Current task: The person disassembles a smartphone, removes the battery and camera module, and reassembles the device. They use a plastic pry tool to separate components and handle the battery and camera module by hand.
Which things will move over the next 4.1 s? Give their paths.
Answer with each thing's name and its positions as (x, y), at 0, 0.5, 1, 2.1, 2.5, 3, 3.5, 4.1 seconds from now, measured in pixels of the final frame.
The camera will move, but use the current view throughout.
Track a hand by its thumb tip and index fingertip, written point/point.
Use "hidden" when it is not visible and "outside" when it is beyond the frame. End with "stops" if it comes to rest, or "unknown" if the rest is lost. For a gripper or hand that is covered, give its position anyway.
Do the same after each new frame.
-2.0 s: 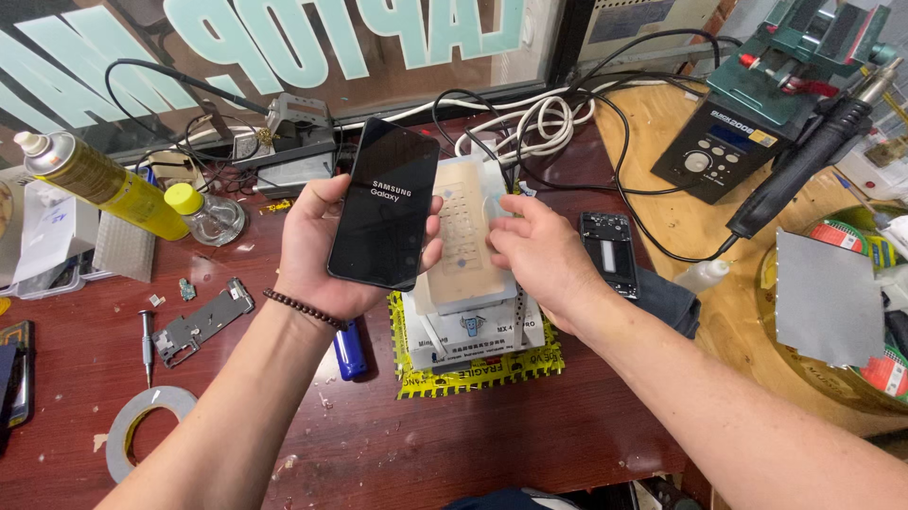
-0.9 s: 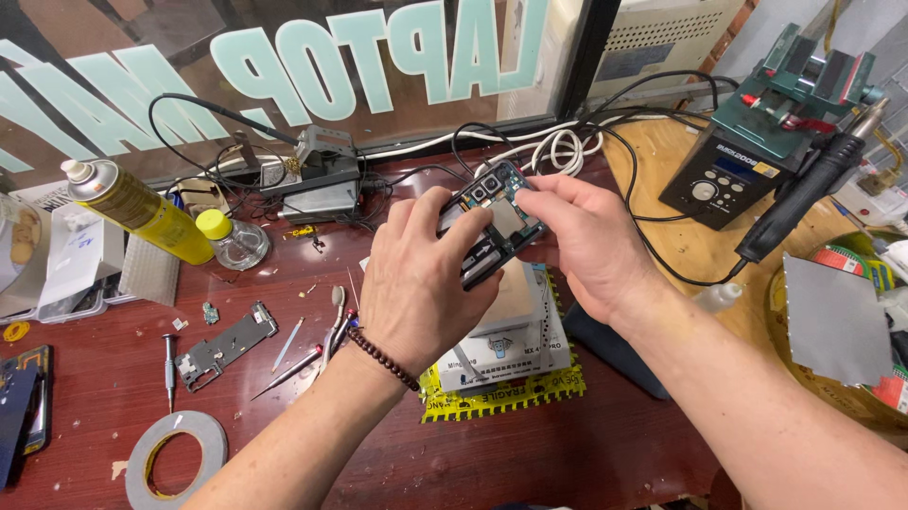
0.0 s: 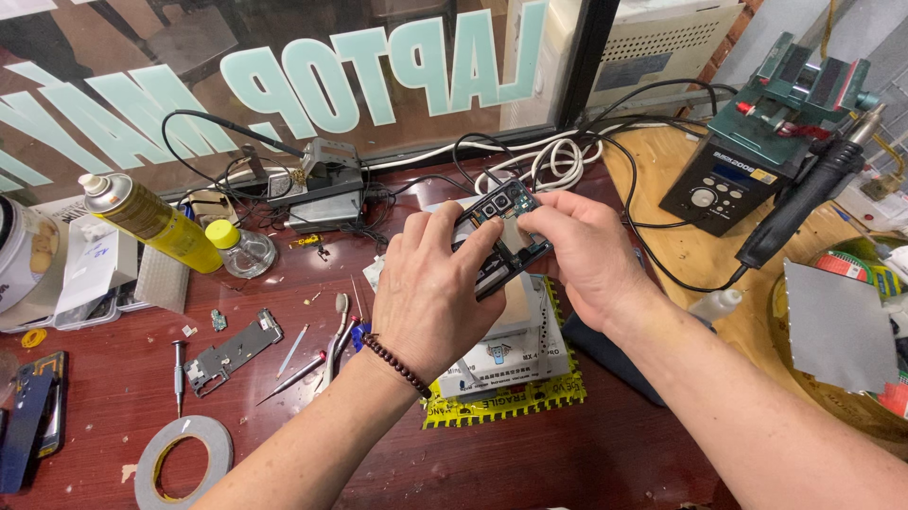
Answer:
black Samsung smartphone with open back: (492, 241) (494, 240) (496, 243) (430, 236) (449, 228) (434, 201) (448, 208) (444, 208)
left hand: (493, 293)/(500, 218) (497, 292)/(494, 217) (502, 294)/(497, 215) (398, 196)/(457, 198) (410, 190)/(467, 185) (386, 156)/(451, 166) (405, 154)/(457, 166) (400, 158)/(454, 168)
right hand: (526, 218)/(513, 211) (522, 209)/(518, 212) (519, 209)/(520, 218) (491, 299)/(490, 290) (501, 201)/(514, 149) (460, 318)/(450, 260) (484, 271)/(477, 223) (470, 266)/(471, 227)

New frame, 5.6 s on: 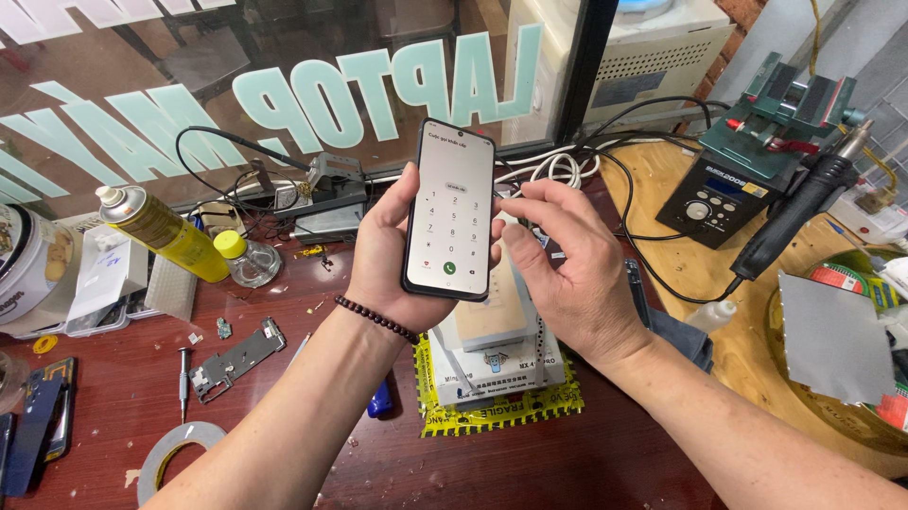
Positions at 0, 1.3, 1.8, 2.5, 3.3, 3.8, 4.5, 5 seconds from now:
black Samsung smartphone with open back: (451, 211) (445, 206) (458, 197) (485, 273) (487, 273) stops
left hand: (405, 166)/(472, 174) (402, 158)/(466, 167) (464, 213)/(462, 194) (484, 272)/(464, 251) (476, 289)/(462, 251) (483, 291)/(469, 252) stops
right hand: (506, 232)/(508, 205) (482, 283)/(474, 264) (518, 237)/(510, 228) (526, 253)/(523, 235) (502, 262)/(489, 236) (498, 254)/(480, 218) stops

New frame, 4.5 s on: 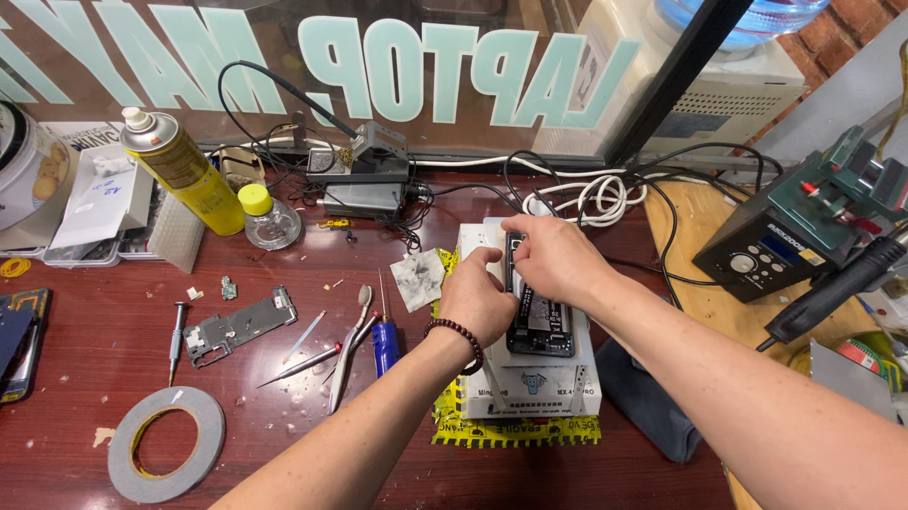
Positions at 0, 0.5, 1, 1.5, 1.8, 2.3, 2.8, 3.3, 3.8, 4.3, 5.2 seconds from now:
left hand: (501, 298)/(495, 254) (502, 297)/(494, 253) (501, 297)/(493, 251) (502, 295)/(493, 249) (503, 294)/(495, 249) (504, 293)/(496, 247) (506, 293)/(497, 246) (505, 293)/(496, 247) (507, 291)/(496, 244) (533, 334)/(503, 271) (492, 317)/(489, 306)
right hand: (525, 257)/(505, 225) (526, 259)/(509, 221) (529, 256)/(513, 222) (527, 256)/(511, 226) (530, 254)/(517, 220) (534, 252)/(513, 220) (548, 228)/(545, 205) (546, 227)/(543, 211) (559, 227)/(562, 203) (564, 256)/(554, 222) (563, 283)/(555, 258)

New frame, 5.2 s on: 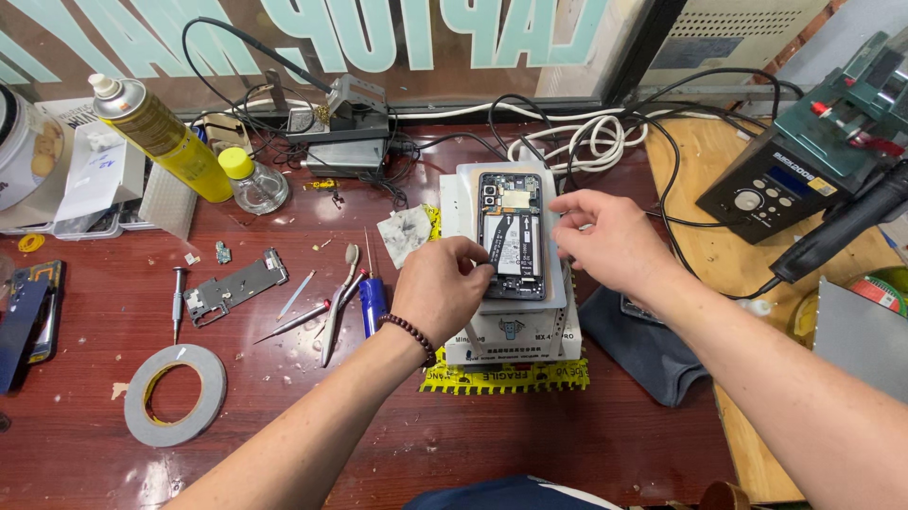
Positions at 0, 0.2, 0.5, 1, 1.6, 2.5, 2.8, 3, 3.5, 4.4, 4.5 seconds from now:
left hand: (485, 272)/(483, 261) (496, 267)/(487, 243) (495, 273)/(486, 246) (497, 265)/(492, 229) (499, 267)/(491, 232) (502, 266)/(494, 229) (515, 258)/(497, 229) (515, 271)/(510, 248) (503, 264)/(504, 271) (521, 217)/(535, 235) (527, 217)/(537, 234)
right hand: (558, 234)/(552, 209) (556, 208)/(549, 184) (528, 205)/(520, 175) (524, 211)/(510, 182) (523, 218)/(508, 183) (525, 218)/(514, 185) (570, 189)/(560, 171) (553, 213)/(542, 199) (529, 291)/(534, 261) (538, 240)/(540, 234) (541, 239)/(540, 231)

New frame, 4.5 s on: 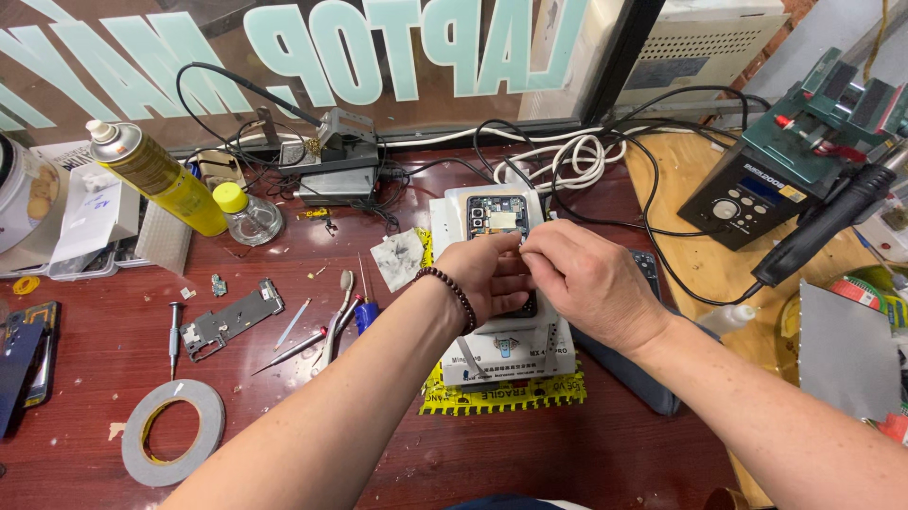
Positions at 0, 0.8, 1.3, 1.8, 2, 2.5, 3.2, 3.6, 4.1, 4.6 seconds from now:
phone mainboard with cameras and ribbon cable: (498, 217) (497, 216) (497, 214) (432, 182) (349, 223) (207, 393) (172, 400) stops
left hand: (517, 234)/(528, 250) (517, 236)/(529, 247) (493, 250)/(493, 262) (451, 202)/(448, 195) (375, 238)/(370, 234) (222, 404)/(217, 407) (397, 262)/(387, 258) (477, 269)/(463, 258) stops
right hand: (530, 256)/(529, 248) (510, 214)/(521, 204) (515, 213)/(523, 201) (473, 179)/(471, 164) (426, 208)/(423, 196) (431, 168)/(426, 165) (550, 211)/(535, 193) (545, 230)/(537, 216) (537, 243)/(528, 229) (535, 257)/(533, 244)

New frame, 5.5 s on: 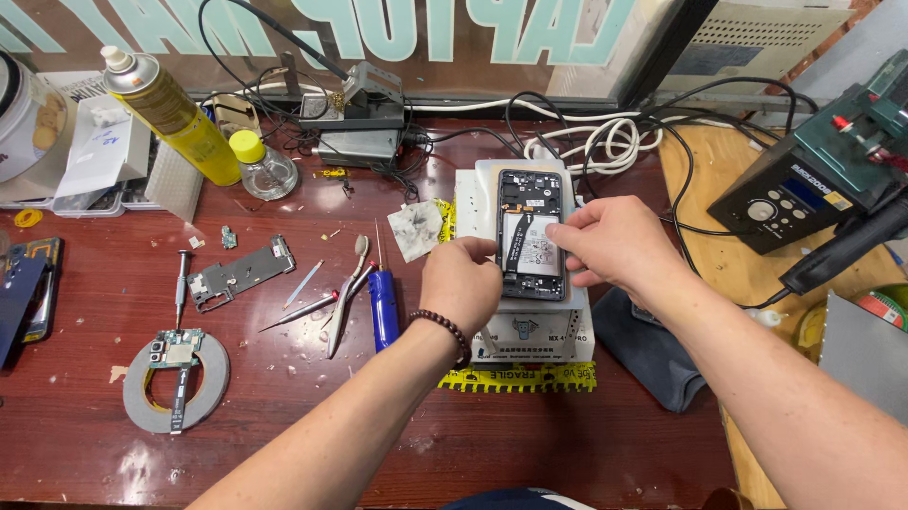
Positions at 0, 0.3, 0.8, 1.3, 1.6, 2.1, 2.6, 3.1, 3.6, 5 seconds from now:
black Samsung smartphone with open back: (532, 235) (532, 234) (538, 234) (539, 236) (539, 235) (541, 232) (557, 127) (556, 116) (526, 203) (506, 215)
left hand: (487, 267)/(493, 251) (501, 273)/(502, 251) (512, 280)/(514, 255) (513, 280)/(513, 254) (510, 278)/(511, 254) (507, 276)/(506, 255) (526, 193)/(534, 173) (525, 185)/(533, 165) (512, 235)/(494, 217) (421, 268)/(417, 269)
right hand: (547, 233)/(558, 239) (539, 230)/(573, 235) (575, 228)/(578, 240) (575, 227)/(577, 239) (572, 225)/(576, 239) (569, 233)/(570, 234) (596, 153)/(589, 140) (605, 141)/(594, 120) (552, 205)/(551, 203) (640, 207)/(638, 208)

